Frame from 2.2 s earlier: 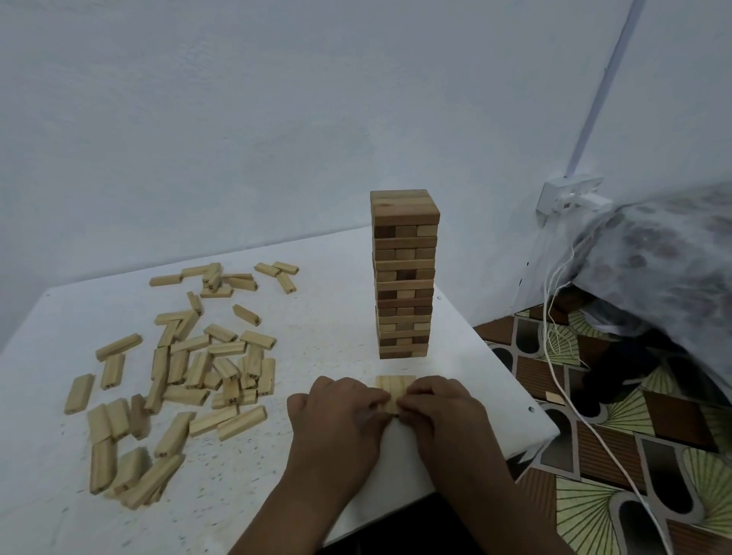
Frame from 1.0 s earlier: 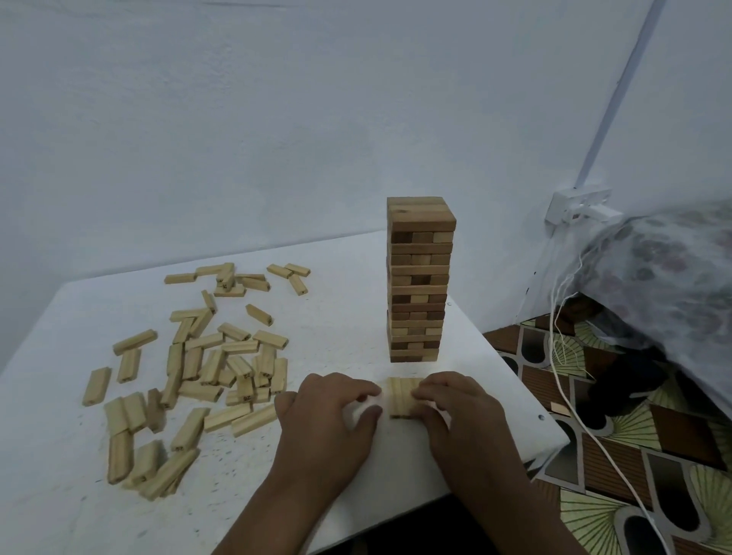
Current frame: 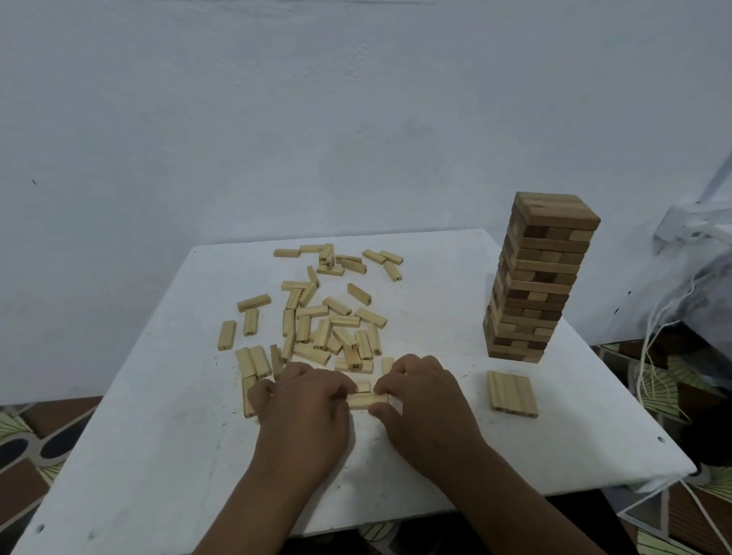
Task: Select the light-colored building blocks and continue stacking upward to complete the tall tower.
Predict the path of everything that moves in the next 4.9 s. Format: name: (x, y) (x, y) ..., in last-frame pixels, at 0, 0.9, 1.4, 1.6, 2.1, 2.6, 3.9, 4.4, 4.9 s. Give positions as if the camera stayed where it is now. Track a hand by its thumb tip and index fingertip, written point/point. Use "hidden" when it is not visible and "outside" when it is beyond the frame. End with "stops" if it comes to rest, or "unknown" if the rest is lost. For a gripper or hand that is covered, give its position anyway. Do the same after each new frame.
row of three light wooden blocks: (366, 397) (394, 406) (397, 414) (397, 414) (396, 414) (416, 386) (515, 387) stops
left hand: (341, 404)/(357, 393) (362, 417)/(389, 400) (385, 438)/(390, 415) (382, 440)/(390, 415) (382, 441)/(391, 416) (406, 406)/(391, 374) (506, 400)/(499, 359) (511, 401)/(501, 359) (497, 407)/(491, 354)
right hand: (365, 394)/(367, 378) (389, 432)/(388, 381) (405, 433)/(400, 391) (410, 439)/(405, 385) (409, 439)/(406, 391) (423, 411)/(441, 356) (526, 409)/(555, 363) (525, 408)/(550, 364) (530, 409)/(544, 359)

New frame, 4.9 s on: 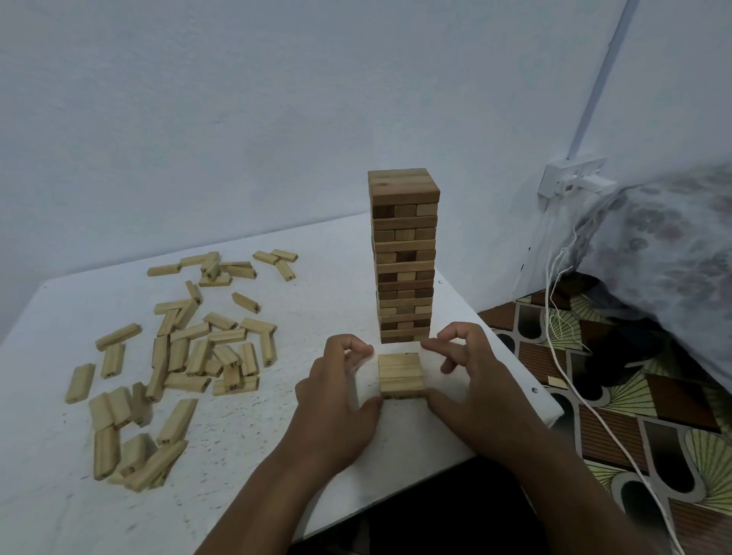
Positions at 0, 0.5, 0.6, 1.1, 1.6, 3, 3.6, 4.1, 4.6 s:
row of three light wooden blocks: (156, 451) (160, 455) (161, 456) (166, 460) (248, 437) (265, 430) (264, 439) (264, 428) (366, 379)
left hand: (385, 397)/(368, 346) (219, 416)/(217, 389) (178, 424)/(173, 400) (106, 509)/(129, 449) (179, 447)/(190, 430) (255, 457)/(248, 424) (252, 470)/(245, 433) (261, 459)/(221, 417) (367, 407)/(343, 356)
right hand: (415, 392)/(422, 339) (254, 421)/(244, 378) (214, 439)/(197, 398) (183, 447)/(139, 437) (265, 441)/(250, 427) (271, 435)/(256, 419) (260, 464)/(239, 417) (261, 457)/(255, 393) (367, 408)/(368, 350)

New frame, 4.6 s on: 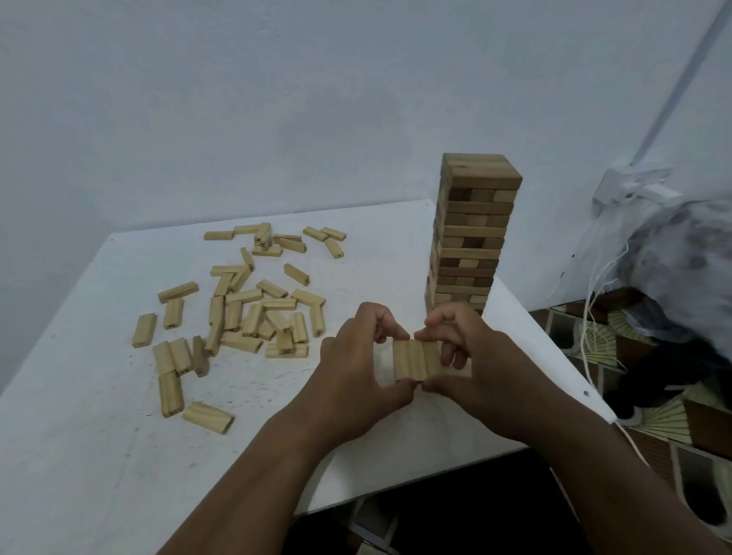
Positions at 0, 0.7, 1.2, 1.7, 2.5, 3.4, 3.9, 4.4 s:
row of three light wooden blocks: (416, 359) (449, 352) (449, 352) (446, 358) stops
row of three light wooden blocks: (204, 414) (204, 414) (204, 414) (204, 414) (204, 411) (237, 384) (321, 405) (325, 402)
left hand: (418, 386)/(399, 333) (454, 375)/(430, 320) (455, 375)/(433, 320) (406, 364)/(392, 309) (138, 402)/(164, 389) (185, 408)/(181, 412) (295, 405)/(295, 394) (299, 422)/(298, 403)
right hand: (416, 387)/(424, 331) (446, 375)/(455, 320) (446, 375)/(453, 320) (430, 366)/(434, 316) (186, 426)/(180, 403) (243, 397)/(247, 388) (351, 393)/(353, 366) (339, 381)/(337, 362)

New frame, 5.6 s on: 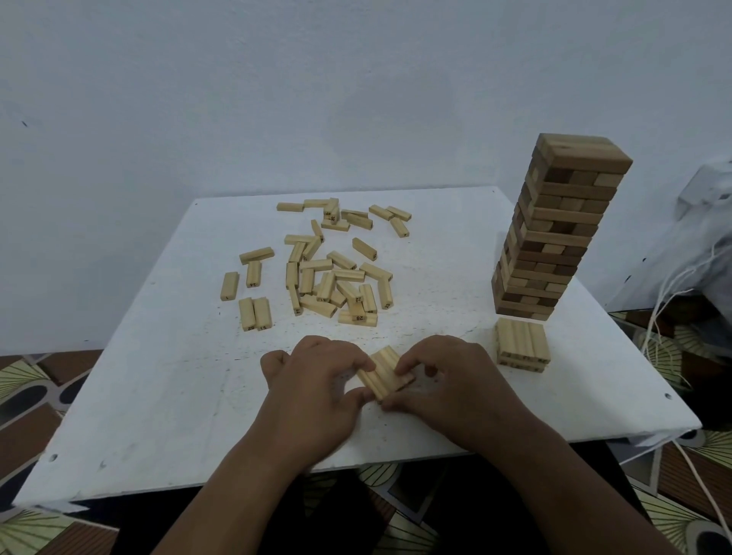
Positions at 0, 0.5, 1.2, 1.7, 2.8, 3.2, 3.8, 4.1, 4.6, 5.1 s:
row of three light wooden blocks: (385, 373) (379, 380) (386, 367) (493, 317) (536, 330) (538, 330) (524, 332) stops
row of three light wooden blocks: (357, 310) (357, 310) (357, 310) (357, 310) (357, 310) (357, 310) (357, 310) (357, 310) (359, 321) (376, 348)
left hand: (373, 390)/(371, 370) (362, 399)/(374, 362) (376, 388)/(367, 336) (460, 340)/(456, 290) (515, 348)/(508, 297) (522, 349)/(514, 291) (435, 321)/(442, 277) (351, 327)/(353, 296) (339, 344)/(354, 331) (368, 356)/(361, 347)
right hand: (380, 405)/(393, 375) (392, 409)/(400, 371) (404, 396)/(416, 352) (508, 348)/(543, 300) (538, 356)/(574, 313) (538, 358)/(571, 314) (469, 334)/(484, 303) (386, 325)/(377, 301) (363, 327)/(355, 293) (380, 362)/(383, 353)

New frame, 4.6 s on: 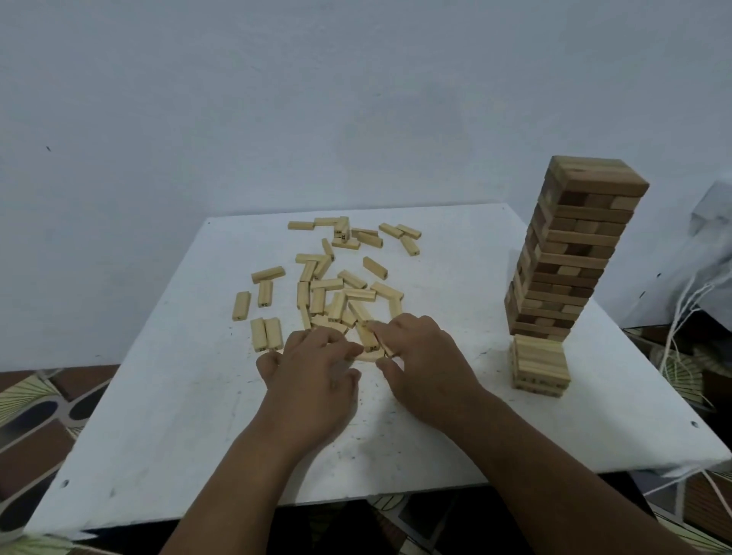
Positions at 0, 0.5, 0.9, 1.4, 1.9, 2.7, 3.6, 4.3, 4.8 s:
row of three light wooden blocks: (369, 342) (388, 371) (390, 373) (384, 377) (386, 379) (544, 345) (545, 350) stops
left hand: (350, 367)/(365, 353) (380, 379)/(373, 370) (378, 385)/(381, 373) (378, 389)/(377, 367) (385, 401)/(374, 351) (551, 371)/(536, 321) (548, 375)/(532, 307) (446, 340)/(446, 299) (352, 327)/(376, 319)
right hand: (375, 349)/(366, 314) (392, 386)/(395, 376) (392, 390)/(395, 386) (392, 406)/(386, 388) (387, 403)/(390, 362) (546, 371)/(557, 322) (544, 374)/(561, 322) (462, 337)/(469, 305) (387, 307)/(381, 289)

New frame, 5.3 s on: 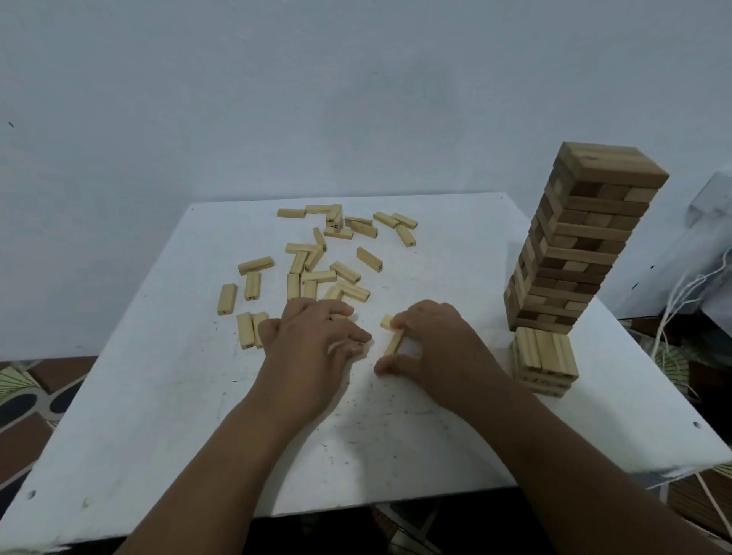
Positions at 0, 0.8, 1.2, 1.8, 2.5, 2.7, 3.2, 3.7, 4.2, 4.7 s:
row of three light wooden blocks: (387, 336) (375, 375) (366, 384) (367, 385) (363, 388) (362, 388) (360, 396) (364, 398) (367, 389) (453, 307)
left hand: (354, 342)/(369, 342) (329, 382)/(349, 383) (355, 403)/(355, 381) (337, 397)/(354, 391) (344, 408)/(348, 386) (345, 409)/(346, 385) (359, 424)/(347, 402) (348, 426)/(352, 387) (350, 416)/(338, 363) (431, 327)/(389, 285)
right hand: (368, 362)/(387, 317) (384, 390)/(398, 385) (400, 384)/(394, 372) (398, 399)/(385, 388) (382, 398)/(380, 392) (379, 398)/(376, 392) (371, 424)/(369, 386) (382, 428)/(384, 375) (387, 416)/(397, 366) (471, 343)/(501, 293)

